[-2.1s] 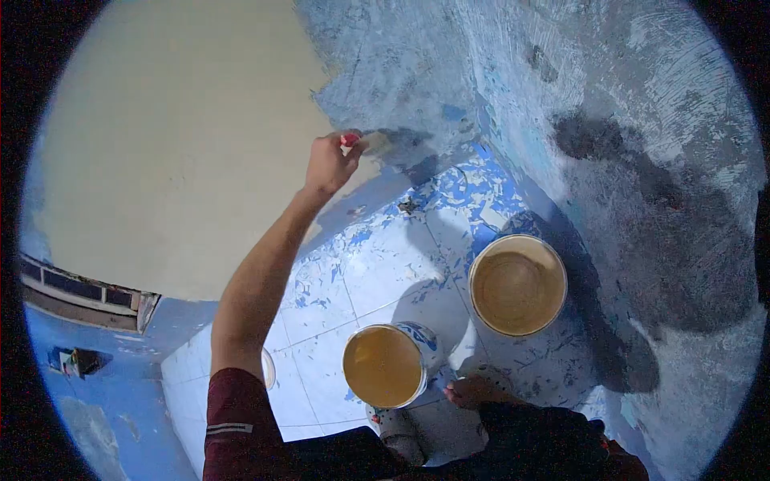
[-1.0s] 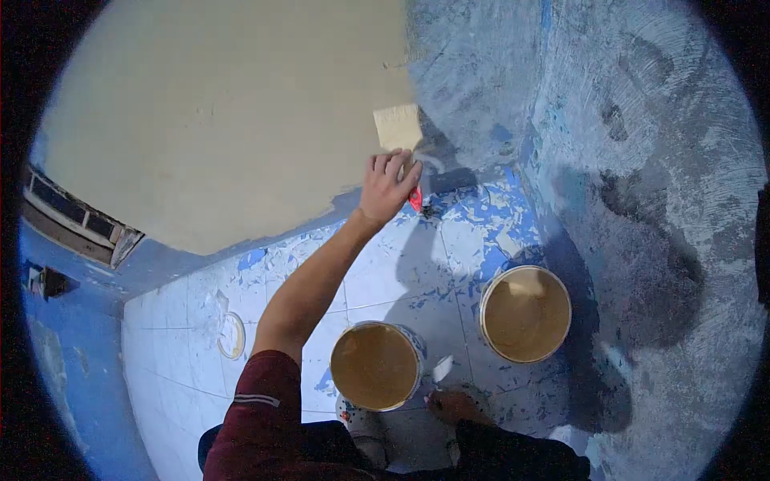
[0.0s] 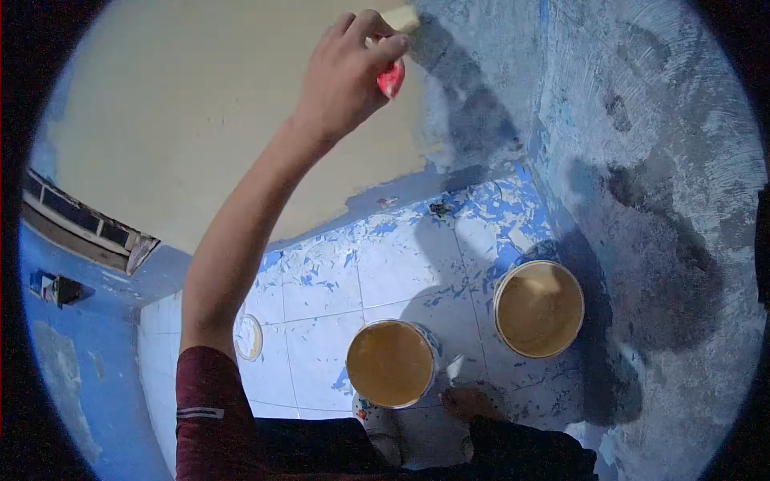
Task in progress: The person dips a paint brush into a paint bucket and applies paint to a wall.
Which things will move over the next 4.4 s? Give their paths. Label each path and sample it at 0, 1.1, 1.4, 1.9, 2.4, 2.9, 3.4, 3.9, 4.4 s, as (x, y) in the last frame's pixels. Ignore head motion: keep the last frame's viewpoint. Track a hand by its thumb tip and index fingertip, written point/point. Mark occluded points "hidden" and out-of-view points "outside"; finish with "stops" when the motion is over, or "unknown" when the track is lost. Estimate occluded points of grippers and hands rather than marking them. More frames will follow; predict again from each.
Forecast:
paint brush with red handle: (392, 46) (410, 122) (402, 61) (427, 159) (432, 179) (415, 94) (417, 62) (427, 166) (429, 190)
left hand: (390, 66)/(405, 53) (406, 130)/(417, 121) (400, 79)/(418, 63) (434, 180)/(439, 166) (426, 194)/(434, 182) (406, 105)/(416, 98) (422, 84)/(433, 68) (432, 187)/(436, 173) (428, 205)/(435, 194)

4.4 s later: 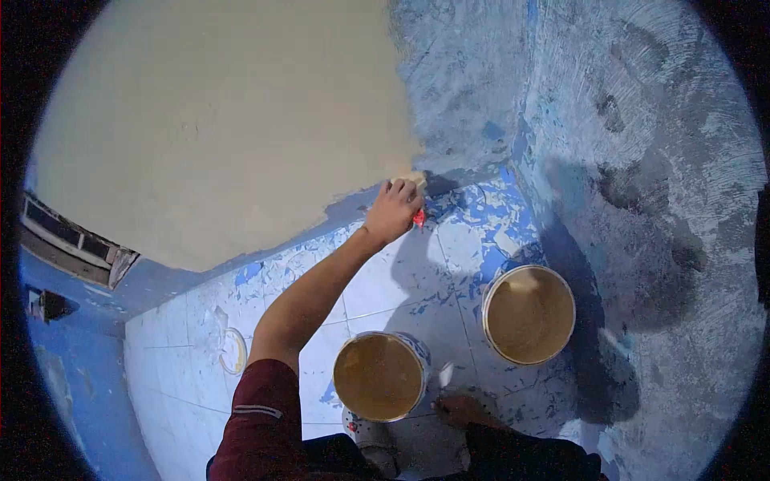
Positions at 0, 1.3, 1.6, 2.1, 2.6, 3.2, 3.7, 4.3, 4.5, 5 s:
paint brush with red handle: (411, 196) (379, 151) (391, 211) (357, 107) (349, 127) (339, 150) (345, 180) (178, 135) (260, 252) (294, 343)
left hand: (411, 212)/(418, 200) (385, 178)/(391, 161) (388, 225)/(396, 211) (345, 119)/(359, 107) unknown
right hand: (433, 408)/(438, 405) (435, 409)/(443, 409) (434, 407)/(443, 408) (434, 406)/(440, 405) (436, 404)/(444, 403) (436, 407)/(444, 406) (438, 406)/(445, 405) (451, 399)/(459, 398) (451, 394)/(448, 388) (430, 385)/(432, 383)

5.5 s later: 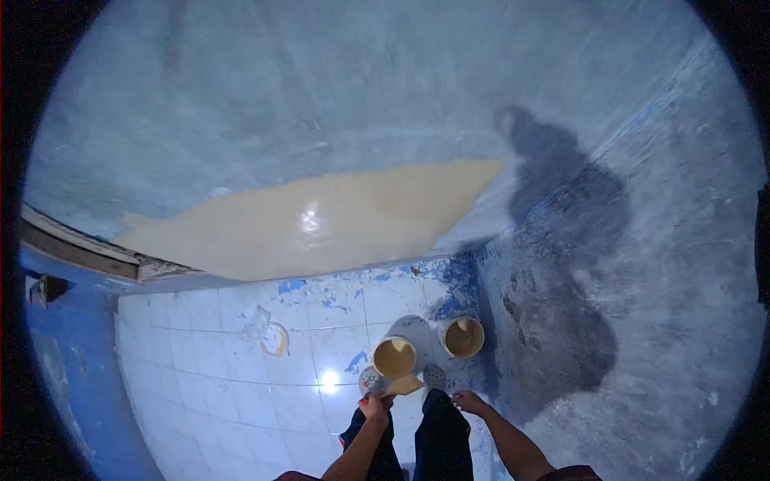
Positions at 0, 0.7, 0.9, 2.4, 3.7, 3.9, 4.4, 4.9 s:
paint brush with red handle: (391, 392) (356, 415) (335, 461) outside (298, 480) (278, 477) (170, 430) (123, 322)
left hand: (380, 389)/(379, 388) (349, 414)/(346, 415) (352, 447)/(347, 440) outside outside outside (186, 461)/(188, 446) (129, 356)/(140, 357)
right hand: (449, 400)/(449, 399) (364, 469)/(372, 457) outside/(321, 479) outside outside (427, 474)/(431, 464) unknown

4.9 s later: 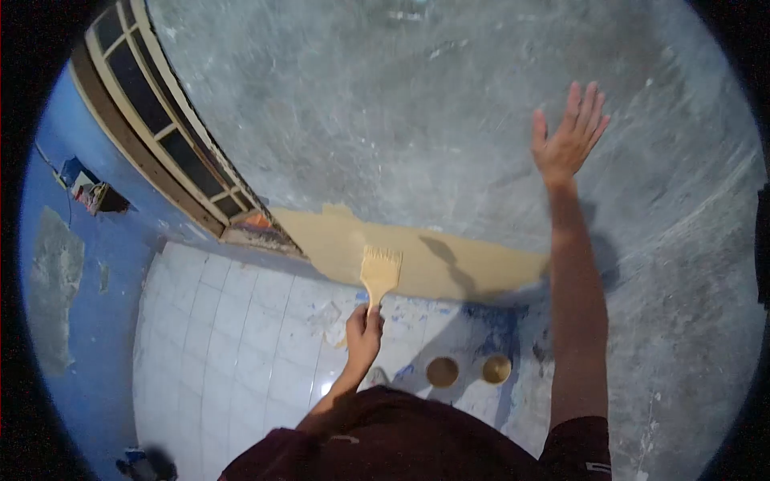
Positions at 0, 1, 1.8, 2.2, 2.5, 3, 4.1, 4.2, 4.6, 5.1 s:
paint brush with red handle: (377, 286) (425, 263) (363, 248) (370, 244) (371, 241) (370, 244) (377, 258) (383, 256) (398, 256) (403, 259)
left hand: (374, 309)/(379, 311) (425, 271)/(424, 283) (363, 253)/(365, 266) (370, 249)/(368, 264) (371, 248)/(369, 264) (369, 249)/(369, 264) (377, 261)/(376, 275) (382, 260)/(380, 275) (398, 261)/(396, 276) (404, 263)/(403, 278)
right hand: (536, 110)/(575, 85) (545, 113)/(570, 90) (540, 112)/(577, 95) (548, 110)/(577, 99) (547, 109)/(579, 100) (542, 112)/(576, 101) (559, 112)/(595, 105) (554, 114)/(593, 102) (536, 116)/(576, 90) (548, 112)/(566, 93)

